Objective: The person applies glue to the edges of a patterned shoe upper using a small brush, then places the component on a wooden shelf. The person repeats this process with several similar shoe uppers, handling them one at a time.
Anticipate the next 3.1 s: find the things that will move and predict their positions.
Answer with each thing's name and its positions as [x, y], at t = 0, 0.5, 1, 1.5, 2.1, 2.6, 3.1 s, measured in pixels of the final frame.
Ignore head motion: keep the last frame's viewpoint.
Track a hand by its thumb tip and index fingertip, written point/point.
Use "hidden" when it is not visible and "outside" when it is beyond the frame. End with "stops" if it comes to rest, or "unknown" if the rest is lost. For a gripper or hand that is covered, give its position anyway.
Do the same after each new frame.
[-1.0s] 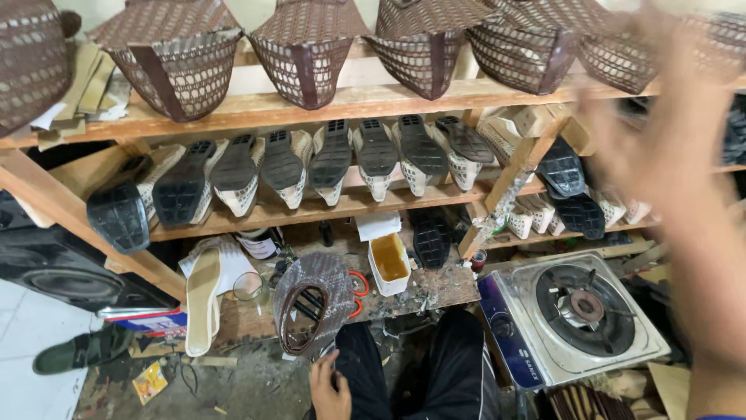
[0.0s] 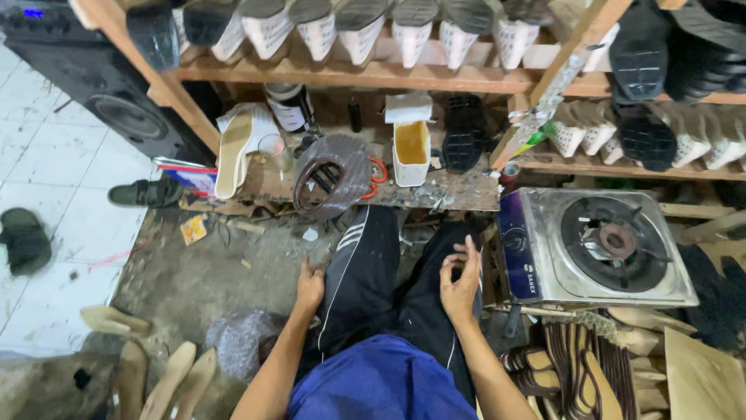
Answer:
left hand: [324, 247]/[320, 239] [326, 252]/[326, 238] [342, 258]/[327, 227] [352, 287]/[359, 270] [332, 316]/[344, 300] [333, 288]/[342, 274] [291, 236]/[290, 221]
right hand: [444, 249]/[471, 215] [468, 253]/[495, 227] [443, 240]/[466, 214] [414, 250]/[432, 222] [433, 270]/[452, 247] [447, 257]/[470, 235] [450, 233]/[471, 207]

